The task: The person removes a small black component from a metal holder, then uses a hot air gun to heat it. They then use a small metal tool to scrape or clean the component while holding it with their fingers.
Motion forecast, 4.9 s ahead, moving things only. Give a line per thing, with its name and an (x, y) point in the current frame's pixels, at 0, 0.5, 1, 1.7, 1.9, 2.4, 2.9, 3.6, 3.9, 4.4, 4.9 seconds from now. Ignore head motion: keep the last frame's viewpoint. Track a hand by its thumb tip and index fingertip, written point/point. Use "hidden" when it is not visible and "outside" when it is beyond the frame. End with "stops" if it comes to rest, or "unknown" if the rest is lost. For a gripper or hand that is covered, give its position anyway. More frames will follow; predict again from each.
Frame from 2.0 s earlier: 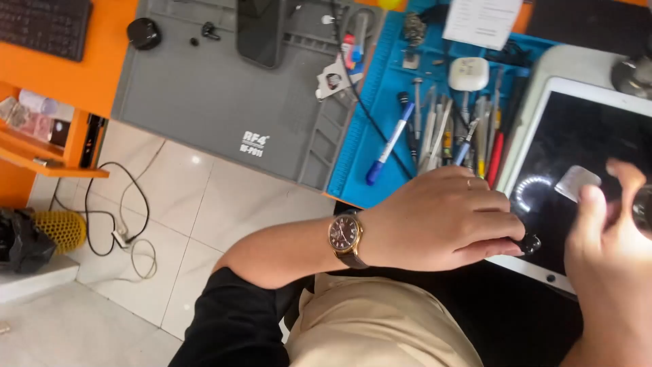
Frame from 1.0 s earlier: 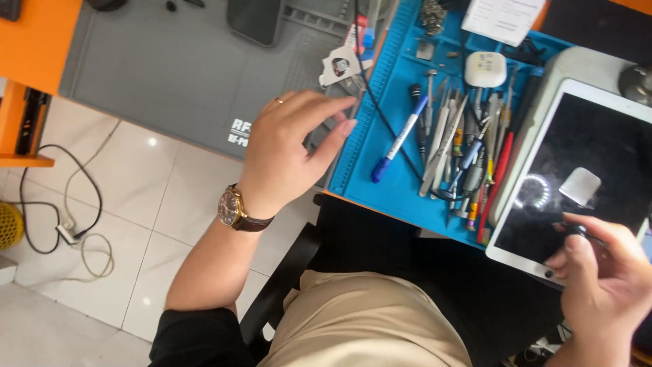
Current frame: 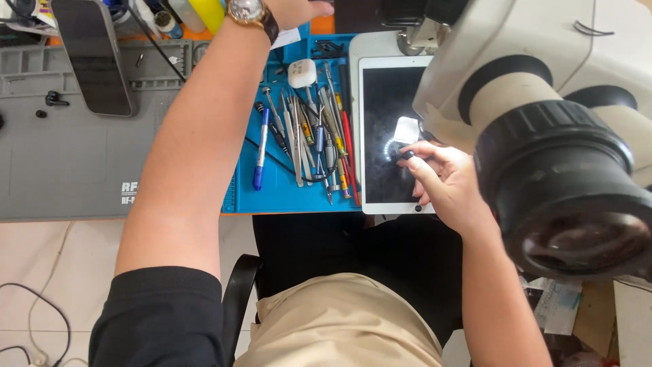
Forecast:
black wireless earbud: (403, 154) (396, 145) (366, 165) (242, 163) (239, 164) (224, 166) (217, 160) (224, 155) (234, 147) (234, 150) (234, 153)
grey metal holder with round holes and red knobs: hidden hidden hidden (229, 176) (220, 173) (214, 170) (209, 166) (216, 165) (225, 165) stops
right hand: (412, 162)/(403, 153) (401, 152)/(393, 144) (379, 176)/(372, 164) (259, 162)/(260, 155) (256, 162)/(258, 158) (259, 157)/(240, 156) (262, 164)/(256, 156) (258, 204)/(273, 203) (245, 207)/(272, 205) (241, 206)/(273, 207) (240, 209)/(281, 205)

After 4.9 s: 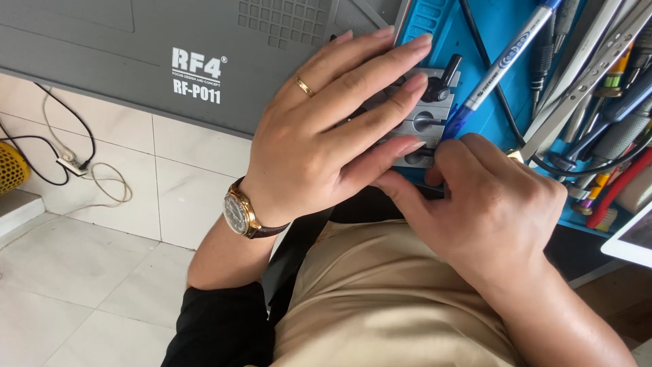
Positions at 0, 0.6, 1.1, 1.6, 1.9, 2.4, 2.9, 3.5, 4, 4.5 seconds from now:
black wireless earbud: (437, 88) (434, 83) (460, 120) (441, 112) (440, 111) (435, 120) (430, 129) (423, 124) (385, 126) (359, 111)
left hand: (420, 136)/(429, 86) (436, 111)/(427, 65) (441, 124)/(449, 123) (427, 123)/(432, 117) (401, 125)/(422, 123) (427, 111)/(448, 111) (432, 113)/(440, 105) (434, 132)/(425, 114) (386, 136)/(396, 106) (352, 120)/(361, 94)
right hand: (373, 166)/(452, 191) (393, 167)/(461, 192) (390, 169)/(448, 183) (376, 167)/(446, 186) (366, 176)/(447, 184) (370, 156)/(444, 181) (381, 168)/(453, 184) (398, 146)/(444, 181) (390, 168)/(451, 185) (553, 66)/(417, 34)

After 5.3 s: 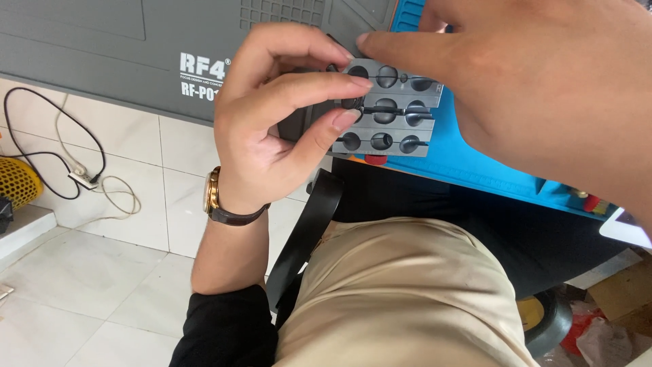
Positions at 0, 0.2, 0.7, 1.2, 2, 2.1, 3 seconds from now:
black wireless earbud: (352, 102) (354, 102) (403, 81) (449, 82) (429, 88) (434, 89) (413, 85)
left hand: (348, 99)/(360, 84) (347, 99)/(363, 84) (378, 92)/(410, 94) (389, 84)/(440, 85) (404, 140)/(399, 77) (412, 138)/(396, 74) (430, 119)/(392, 54)
right hand: (471, 43)/(381, 28) (470, 66)/(392, 33) (476, 61)/(422, 47) (498, 49)/(382, 6) (461, 78)/(430, 46) (455, 93)/(443, 69) unknown

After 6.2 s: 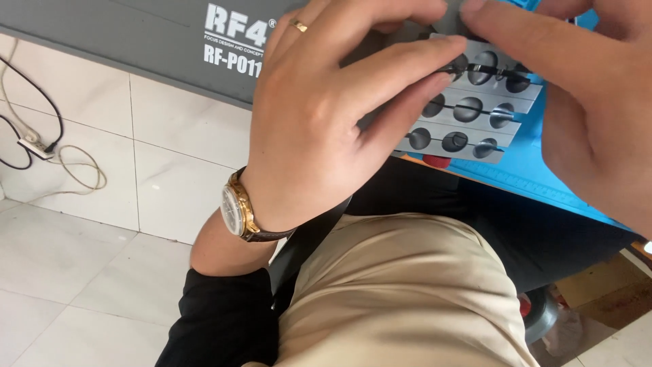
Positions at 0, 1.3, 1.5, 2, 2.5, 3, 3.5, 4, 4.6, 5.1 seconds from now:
black wireless earbud: (454, 67) (449, 42) (476, 89) outside outside outside outside outside outside outside
left hand: (438, 57)/(453, 48) (429, 30)/(441, 19) (456, 78)/(472, 60) outside outside outside outside outside outside outside

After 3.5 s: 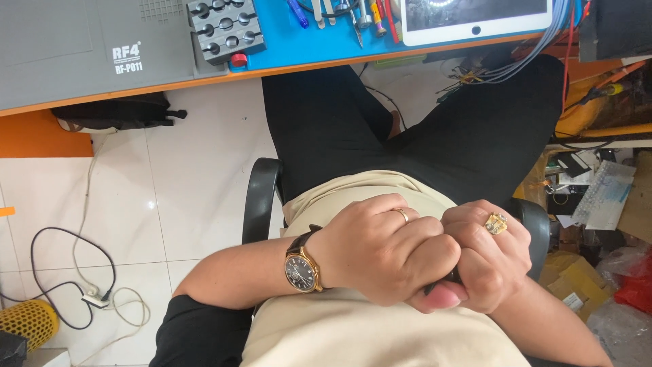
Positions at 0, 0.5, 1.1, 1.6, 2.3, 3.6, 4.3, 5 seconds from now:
black wireless earbud: (446, 278) (461, 271) (466, 282) (460, 269) (455, 263) (474, 249) (208, 52) outside
left hand: (447, 310)/(423, 256) (465, 278)/(431, 254) (466, 262)/(429, 290) (456, 251)/(432, 278) (458, 234)/(422, 277) (472, 218)/(437, 258) (200, 71)/(218, 52) outside
right hand: (447, 294)/(453, 257) (463, 292)/(470, 258) (446, 265)/(493, 274) (449, 255)/(477, 271) (443, 288)/(473, 255) (467, 263)/(478, 242) (479, 164)/(481, 141) unknown

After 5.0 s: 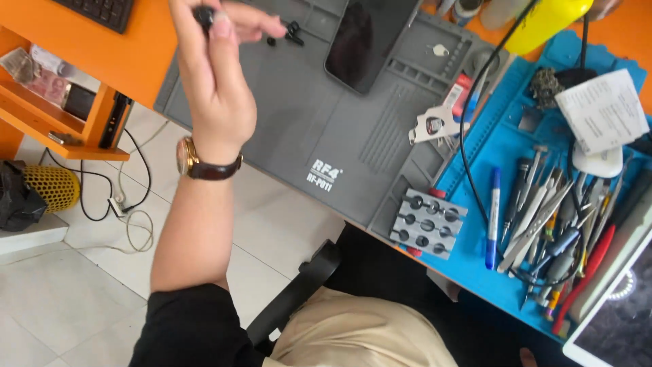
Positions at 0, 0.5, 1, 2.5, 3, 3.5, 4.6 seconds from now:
black wireless earbud: (204, 16) hidden hidden (150, 182) (250, 254) (225, 233) (233, 203)
hot air gun handpiece: hidden hidden (263, 73) (281, 96) stops

